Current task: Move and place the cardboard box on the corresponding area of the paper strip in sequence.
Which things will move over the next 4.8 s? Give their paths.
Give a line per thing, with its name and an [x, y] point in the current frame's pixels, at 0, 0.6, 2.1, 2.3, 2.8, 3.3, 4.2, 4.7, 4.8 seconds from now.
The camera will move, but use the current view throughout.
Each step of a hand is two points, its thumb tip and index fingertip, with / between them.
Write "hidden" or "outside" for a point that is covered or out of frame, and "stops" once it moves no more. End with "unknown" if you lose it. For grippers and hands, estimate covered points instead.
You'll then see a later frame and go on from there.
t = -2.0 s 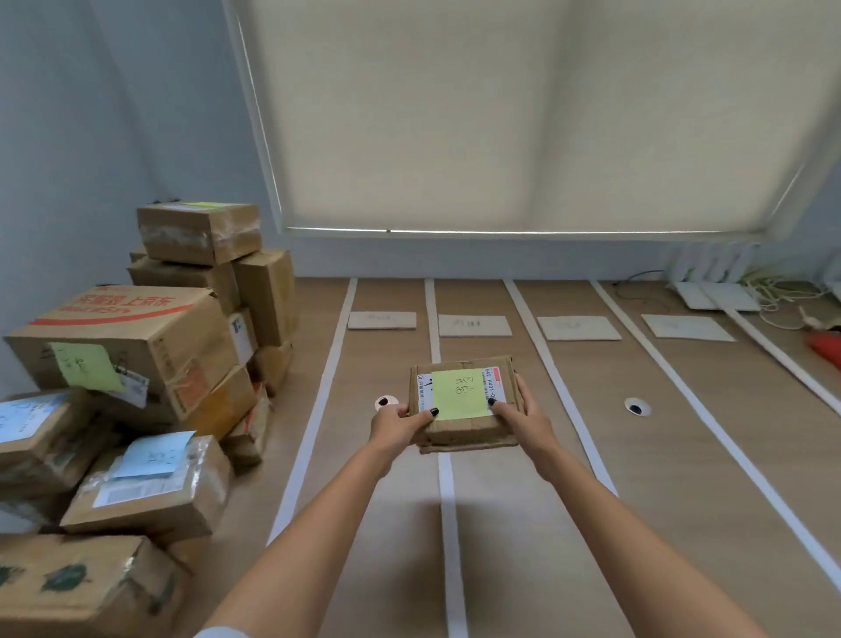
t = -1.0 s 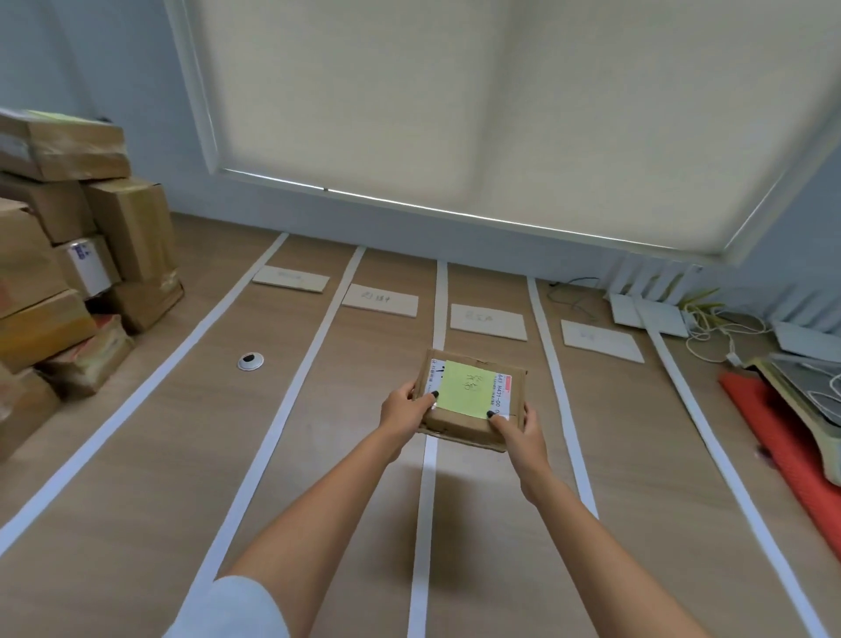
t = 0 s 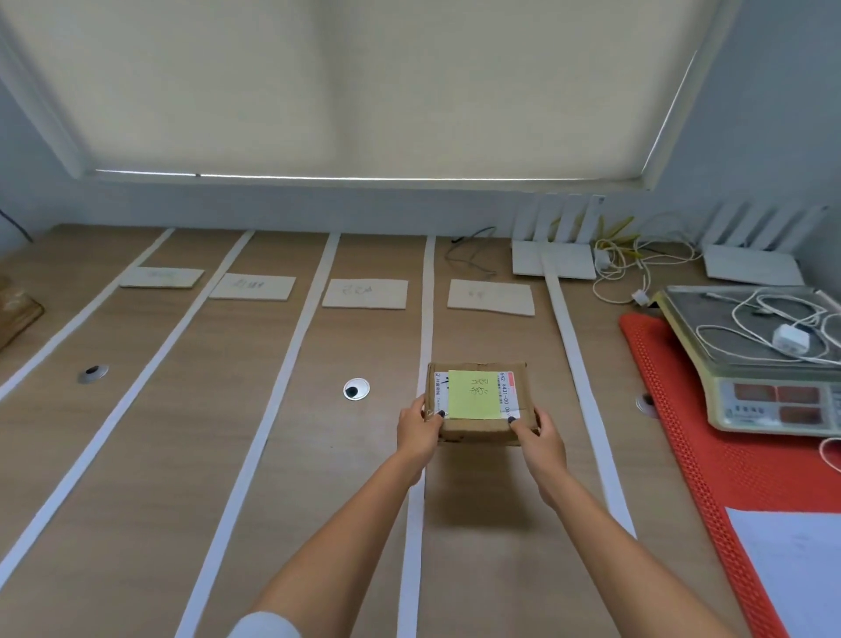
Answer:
small cardboard box with green note: [478, 403] [475, 363] [472, 309] stops
left hand: [436, 414]/[434, 392] [440, 367]/[435, 352] [411, 339]/[405, 319] [369, 354]/[363, 322] [130, 431]/[131, 371] [23, 415]/[28, 356] outside outside outside
right hand: [512, 420]/[523, 400] [507, 369]/[512, 356] [435, 352]/[447, 324] [395, 362]/[411, 327] [165, 437]/[209, 386] [76, 424]/[120, 374] outside outside outside

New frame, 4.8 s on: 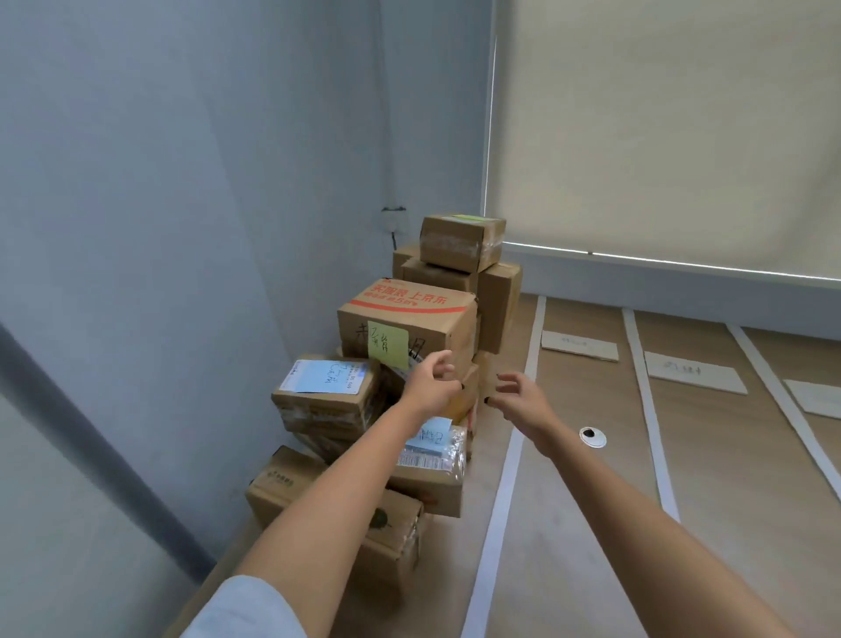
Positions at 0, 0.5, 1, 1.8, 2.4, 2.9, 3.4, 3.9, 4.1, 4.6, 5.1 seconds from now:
small cardboard box with blue note: [328, 395] [336, 393] [311, 392] [319, 284] [549, 289] [718, 363] outside outside outside outside outside
left hand: [458, 385]/[451, 352] [292, 384]/[274, 357] [261, 363]/[257, 362] [276, 277]/[276, 274] [530, 291]/[501, 256] [721, 368]/[684, 320] outside outside outside outside outside
right hand: [485, 399]/[494, 380] [365, 397]/[383, 378] [314, 379]/[334, 362] [329, 268]/[339, 260] [570, 291]/[606, 270] [774, 377]/[809, 360] outside outside outside outside outside

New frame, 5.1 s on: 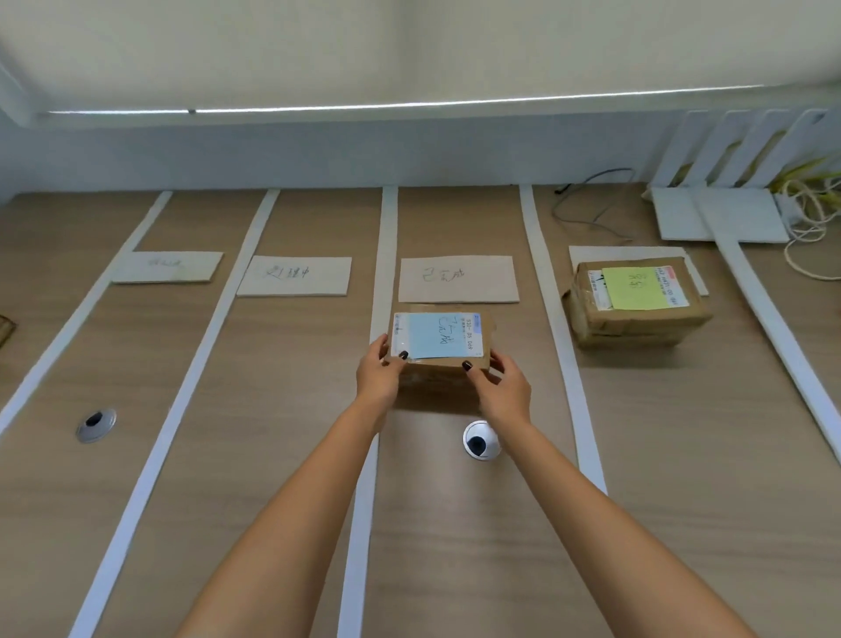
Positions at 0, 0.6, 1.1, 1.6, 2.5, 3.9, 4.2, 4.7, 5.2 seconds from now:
small cardboard box with blue note: [439, 347] [439, 312] stops
taped cardboard box with blue note and barcode: outside outside outside outside outside outside outside [229, 550] [373, 494]
left hand: [401, 356]/[385, 332] [386, 344]/[374, 325] [405, 423]/[386, 357] [148, 578]/[127, 462] outside outside outside [96, 624]/[94, 554] [289, 549]/[298, 509]
right hand: [469, 364]/[487, 346] [476, 342]/[506, 320] [478, 443]/[504, 359] [199, 637]/[238, 494] outside outside outside [186, 630]/[229, 561] [413, 536]/[439, 486]

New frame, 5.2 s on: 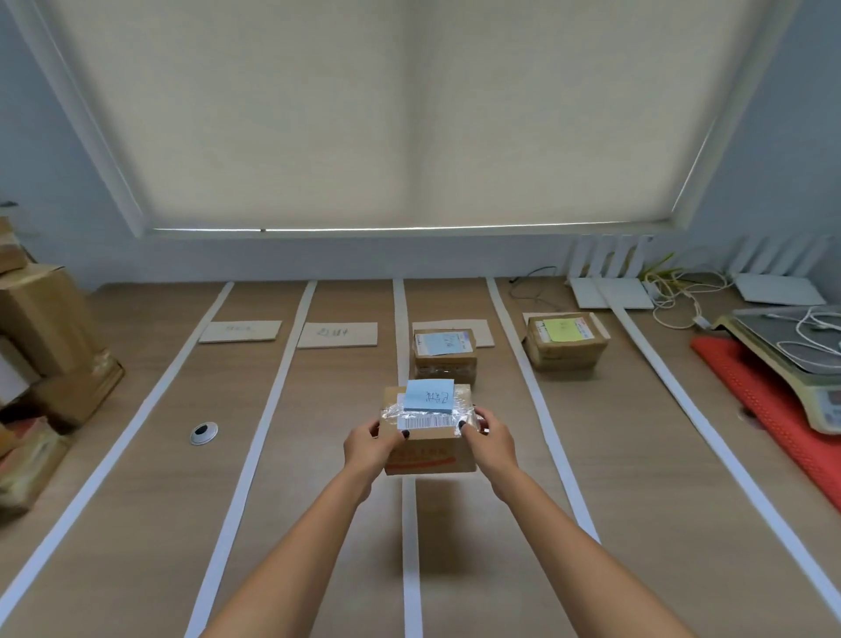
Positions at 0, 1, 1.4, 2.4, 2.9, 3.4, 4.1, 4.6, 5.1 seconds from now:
taped cardboard box with blue note and barcode: [428, 428] [449, 387] stops
large cardboard box with red print and green note: outside outside outside outside outside outside outside outside [65, 371]
left hand: [402, 427]/[397, 419] [428, 398]/[418, 374] [419, 394]/[404, 373] [349, 417]/[341, 384] [109, 454]/[126, 416] outside outside outside outside
right hand: [462, 417]/[469, 403] [474, 389]/[483, 372] [478, 384]/[496, 368] [383, 420]/[393, 381] [135, 470]/[162, 430] outside outside outside outside

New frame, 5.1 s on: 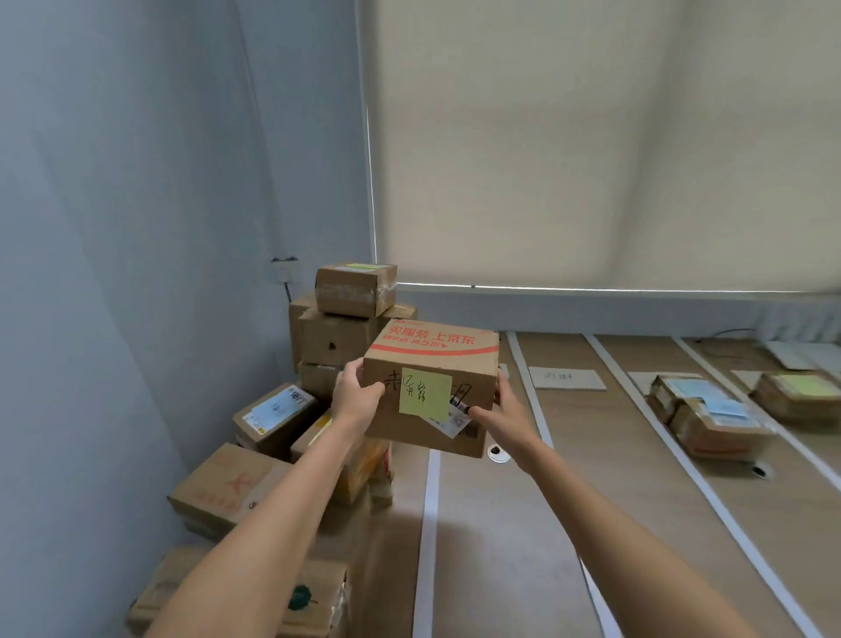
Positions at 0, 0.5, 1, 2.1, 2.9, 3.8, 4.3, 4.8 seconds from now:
large cardboard box with red print and green note: [431, 387] [524, 402] [529, 422] [739, 470] outside outside outside outside
left hand: [377, 382]/[366, 360] [482, 400]/[465, 343] [479, 390]/[482, 402] [750, 458]/[730, 439] outside outside outside outside
right hand: [468, 411]/[481, 366] [585, 407]/[595, 372] [600, 401]/[583, 397] outside/[833, 453] outside outside outside outside

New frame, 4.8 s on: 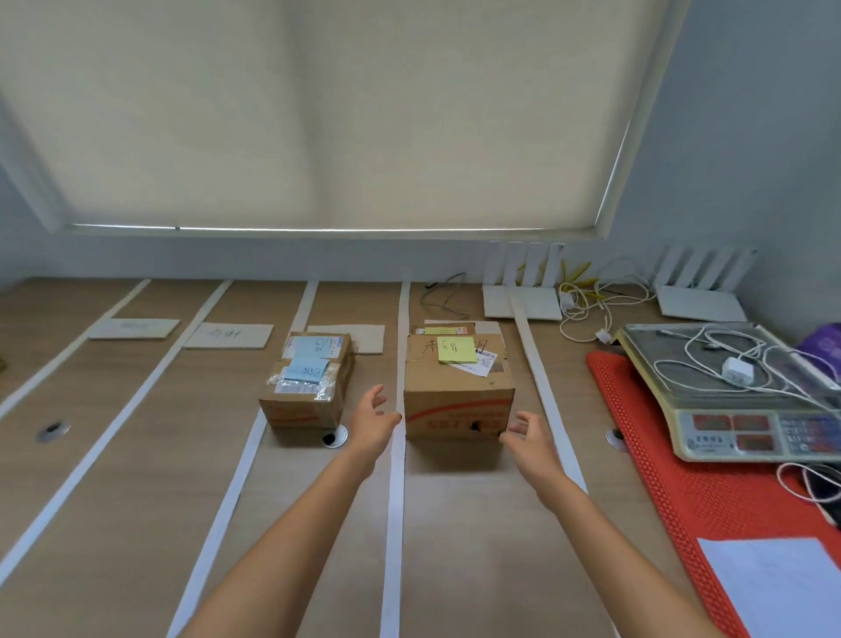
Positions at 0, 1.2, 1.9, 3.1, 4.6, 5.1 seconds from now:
long cardboard box with green leaf logos: outside outside outside outside outside [8, 449]
left hand: [397, 415]/[380, 384] outside/[17, 411] outside outside outside outside
right hand: [500, 431]/[513, 413] [29, 454]/[65, 412] outside outside outside outside

